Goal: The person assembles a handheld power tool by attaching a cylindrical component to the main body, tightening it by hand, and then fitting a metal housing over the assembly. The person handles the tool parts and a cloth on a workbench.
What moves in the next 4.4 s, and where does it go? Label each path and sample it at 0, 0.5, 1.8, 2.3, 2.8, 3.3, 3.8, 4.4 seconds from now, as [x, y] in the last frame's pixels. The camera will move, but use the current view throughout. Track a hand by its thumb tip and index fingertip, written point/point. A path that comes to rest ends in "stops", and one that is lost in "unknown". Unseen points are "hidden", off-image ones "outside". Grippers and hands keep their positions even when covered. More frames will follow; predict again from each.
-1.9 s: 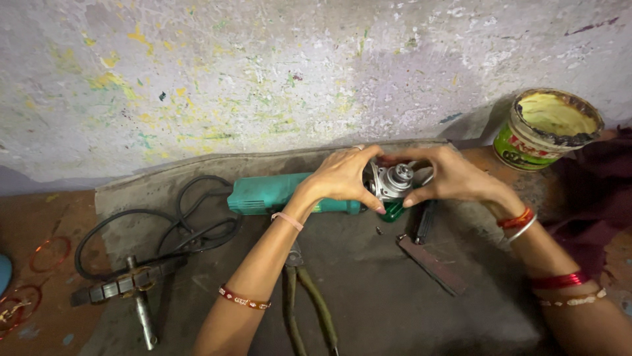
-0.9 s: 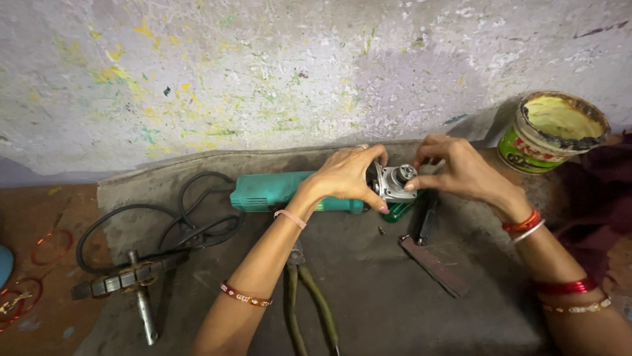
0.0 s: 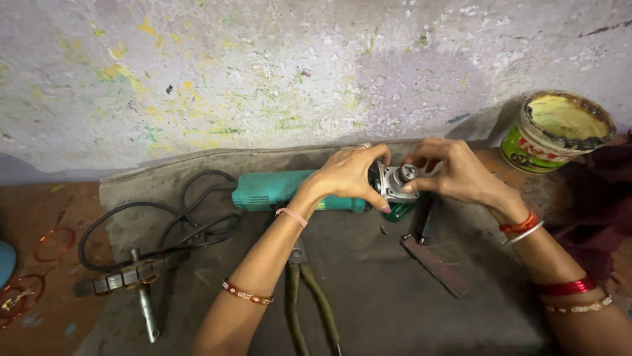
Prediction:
left hand: [383, 212]/[383, 164] [384, 210]/[382, 153] [383, 212]/[382, 161] [383, 212]/[382, 162] [383, 212]/[382, 160] [382, 212]/[381, 160] [381, 210]/[384, 158] [363, 212]/[376, 145]
right hand: [409, 190]/[404, 163] [407, 190]/[399, 161] [406, 201]/[399, 164] [409, 200]/[401, 163] [413, 201]/[392, 169] [411, 201]/[396, 166] [424, 216]/[392, 150] [411, 201]/[390, 138]

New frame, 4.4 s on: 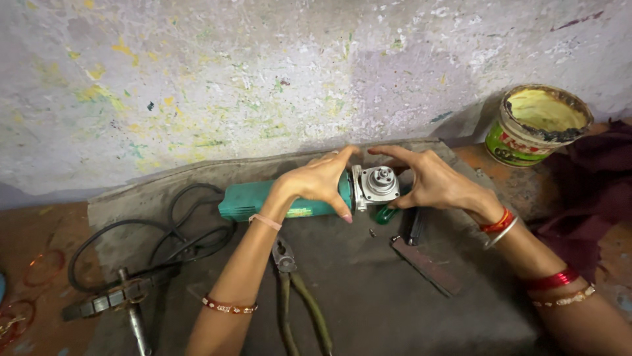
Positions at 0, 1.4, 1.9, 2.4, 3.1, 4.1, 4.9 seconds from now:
silver metal gear housing: [376, 185] [369, 183] [370, 182] [370, 181] [370, 177] [365, 182] [367, 176]
left hand: [349, 220]/[358, 153] [357, 218]/[345, 171] [349, 216]/[348, 165] [336, 214]/[347, 157] [350, 210]/[350, 158] [339, 219]/[358, 141] [341, 225]/[342, 144]
right hand: [394, 207]/[369, 146] [388, 201]/[370, 157] [383, 201]/[371, 156] [382, 203]/[372, 157] [377, 200]/[371, 155] [371, 202]/[365, 157] [369, 203]/[368, 139]

